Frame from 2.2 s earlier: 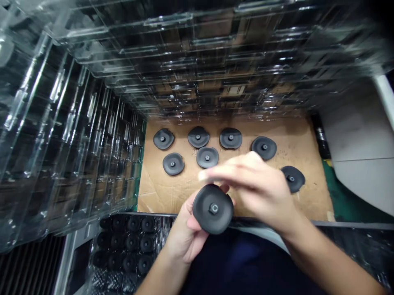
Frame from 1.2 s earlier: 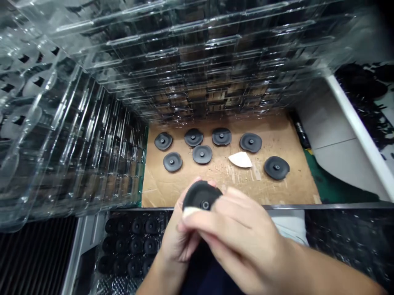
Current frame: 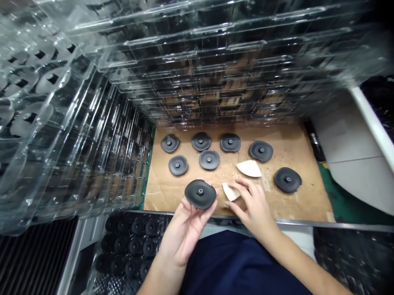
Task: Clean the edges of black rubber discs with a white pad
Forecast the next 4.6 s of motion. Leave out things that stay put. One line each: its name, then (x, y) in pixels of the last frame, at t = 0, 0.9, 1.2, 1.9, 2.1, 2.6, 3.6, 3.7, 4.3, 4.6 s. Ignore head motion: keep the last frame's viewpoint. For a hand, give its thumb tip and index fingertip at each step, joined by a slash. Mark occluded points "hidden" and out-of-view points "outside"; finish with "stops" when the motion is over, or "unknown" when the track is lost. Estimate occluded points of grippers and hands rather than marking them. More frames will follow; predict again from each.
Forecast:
black rubber disc: (201, 193) (206, 208) (202, 212) (197, 207) (205, 210) (213, 227) (216, 224) (216, 223) (217, 227) (223, 224)
white wedge-shaped pad: (231, 192) (232, 202) (229, 213) (240, 222) (253, 213) (207, 257) (236, 232) (219, 238) (257, 226) (249, 246)
left hand: (186, 195)/(197, 185) (202, 221)/(198, 188) (211, 225)/(193, 188) (194, 216)/(188, 185) (202, 223)/(196, 186) (223, 240)/(213, 207) (212, 229)/(213, 196) (219, 233)/(214, 198) (214, 239)/(211, 194) (231, 243)/(217, 194)
right hand: (229, 197)/(228, 184) (235, 231)/(218, 221) (232, 232)/(216, 219) (243, 203)/(231, 201) (249, 207)/(235, 200) (226, 261)/(203, 256) (251, 234)/(234, 222) (235, 251)/(213, 246) (256, 215)/(245, 210) (259, 244)/(243, 238)

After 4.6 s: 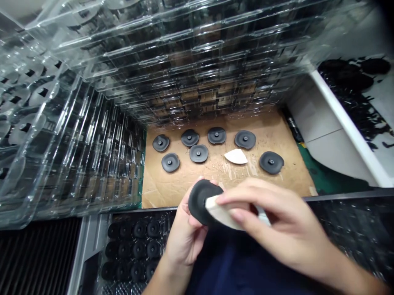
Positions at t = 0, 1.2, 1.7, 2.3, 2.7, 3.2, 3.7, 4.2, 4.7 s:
black rubber disc: (206, 202) (205, 209) (209, 212) (209, 201) (206, 204) (208, 208) (211, 213) (209, 211) (204, 220)
white wedge-shaped pad: (223, 212) (219, 228) (228, 233) (202, 211) (247, 190) (190, 190) (214, 184) (231, 180) (217, 185)
left hand: (210, 214)/(202, 180) (213, 215)/(204, 183) (214, 221)/(209, 185) (212, 209)/(204, 183) (200, 215)/(203, 180) (214, 212)/(209, 183) (207, 220)/(215, 190) (195, 219)/(210, 188) (193, 225)/(209, 193)
right hand: (232, 210)/(218, 206) (215, 216)/(201, 226) (225, 218)/(211, 229) (221, 220)/(202, 218) (249, 184)/(240, 180) (208, 206)/(190, 197) (223, 179)/(206, 182) (234, 187)/(218, 180) (224, 186)/(208, 187)

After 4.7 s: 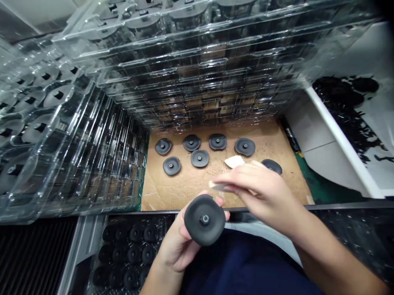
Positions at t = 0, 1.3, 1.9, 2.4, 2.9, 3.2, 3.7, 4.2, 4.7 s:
black rubber disc: (204, 220) hidden (204, 205) (201, 210) (205, 215) (204, 216) (206, 217) (177, 255) outside
white wedge-shaped pad: (219, 186) (200, 210) (200, 208) (194, 192) (202, 204) (229, 183) (196, 198) (198, 186) (198, 186)
right hand: (224, 188)/(209, 188) (219, 208)/(202, 217) (217, 202)/(202, 192) (203, 198)/(187, 189) (213, 206)/(194, 213) (228, 180)/(219, 175) (221, 200)/(199, 199) (210, 190)/(200, 188) (238, 266)/(225, 248)

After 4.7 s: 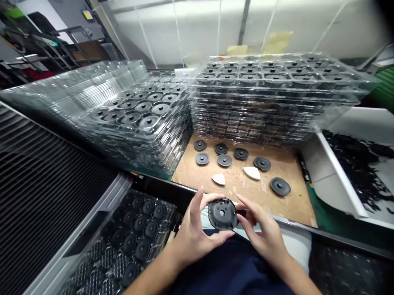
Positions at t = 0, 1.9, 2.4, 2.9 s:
black rubber disc: hidden hidden (306, 158) (229, 190)
right hand: (241, 216)/(236, 197) (391, 79)/outside (299, 161)/(295, 159) unknown

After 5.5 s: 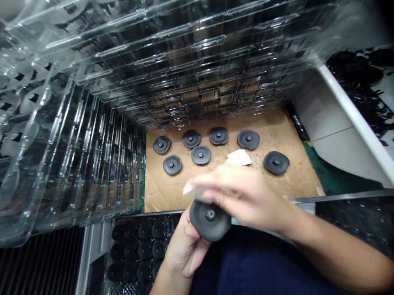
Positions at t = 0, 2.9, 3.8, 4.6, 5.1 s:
white wedge-shaped pad: (195, 191) (230, 173) hidden (201, 239) (211, 213)
black rubber disc: (211, 216) (217, 252) hidden (194, 215) (205, 224)
left hand: (197, 221)/(214, 194) (212, 273)/(220, 214) unknown
right hand: (207, 196)/(189, 193) (234, 175)/(221, 169) unknown

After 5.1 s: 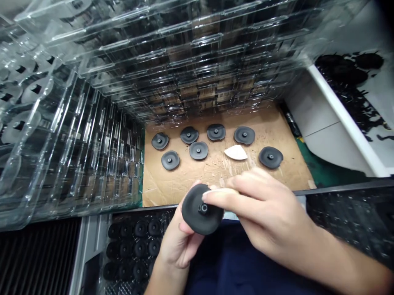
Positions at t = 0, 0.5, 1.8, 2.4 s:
white wedge-shaped pad: (207, 197) (232, 199) (184, 200) (223, 182)
black rubber disc: (203, 209) (201, 208) (205, 214) (199, 202)
left hand: (193, 213)/(195, 184) (181, 219)/(199, 184) (199, 212)/(199, 182) (192, 213)/(194, 181)
right hand: (232, 196)/(210, 202) (233, 194)/(224, 190) (211, 198)/(190, 203) (231, 190)/(211, 184)

